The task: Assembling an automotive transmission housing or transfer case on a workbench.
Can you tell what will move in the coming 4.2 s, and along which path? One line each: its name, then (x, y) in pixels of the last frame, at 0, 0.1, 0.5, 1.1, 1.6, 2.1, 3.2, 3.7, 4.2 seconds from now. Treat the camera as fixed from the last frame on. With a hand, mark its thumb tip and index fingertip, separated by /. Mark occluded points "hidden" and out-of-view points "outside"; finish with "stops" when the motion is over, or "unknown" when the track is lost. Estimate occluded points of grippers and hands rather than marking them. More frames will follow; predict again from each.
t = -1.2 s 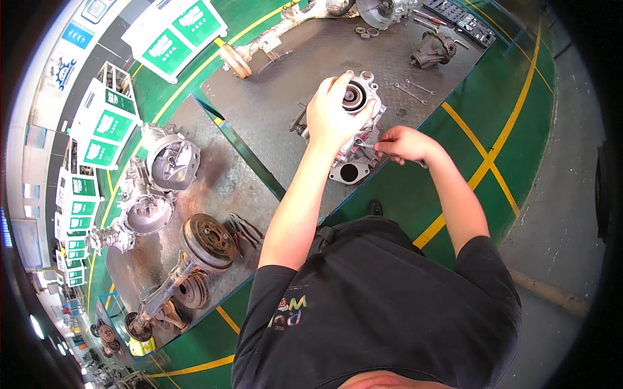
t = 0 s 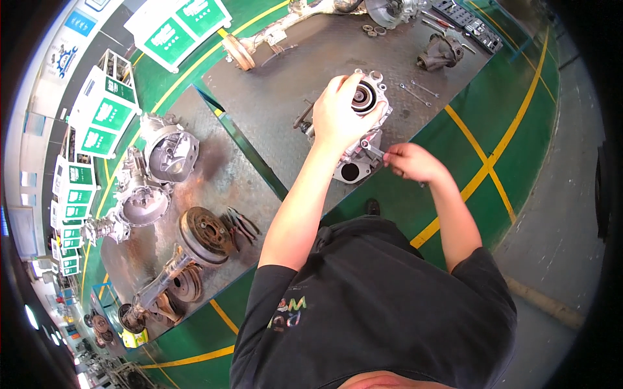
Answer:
large silver combination wrench: (392, 160) (396, 150) (396, 141) (378, 179) (364, 178) (338, 177) (365, 177) (392, 141) (388, 156)
right hand: (384, 157)/(386, 166) (389, 150)/(392, 155) (389, 144)/(391, 143) (366, 163)/(369, 174) (363, 168)/(354, 171) (339, 166)/(332, 169) (358, 171)/(352, 177) (384, 143)/(383, 138) (374, 155)/(381, 164)

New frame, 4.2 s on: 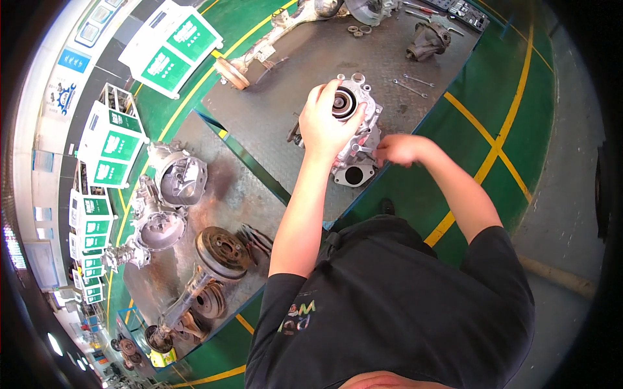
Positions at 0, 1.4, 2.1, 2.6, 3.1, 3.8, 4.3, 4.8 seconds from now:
large silver combination wrench: (387, 155) (389, 141) (338, 178) (381, 169) (389, 150) (361, 181) (364, 179) (357, 182)
right hand: (373, 155)/(382, 164) (379, 142)/(391, 145) (346, 159)/(335, 169) (369, 158)/(370, 174) (369, 148)/(383, 155) (358, 163)/(356, 169) (359, 167)/(364, 178) (355, 164)/(354, 179)

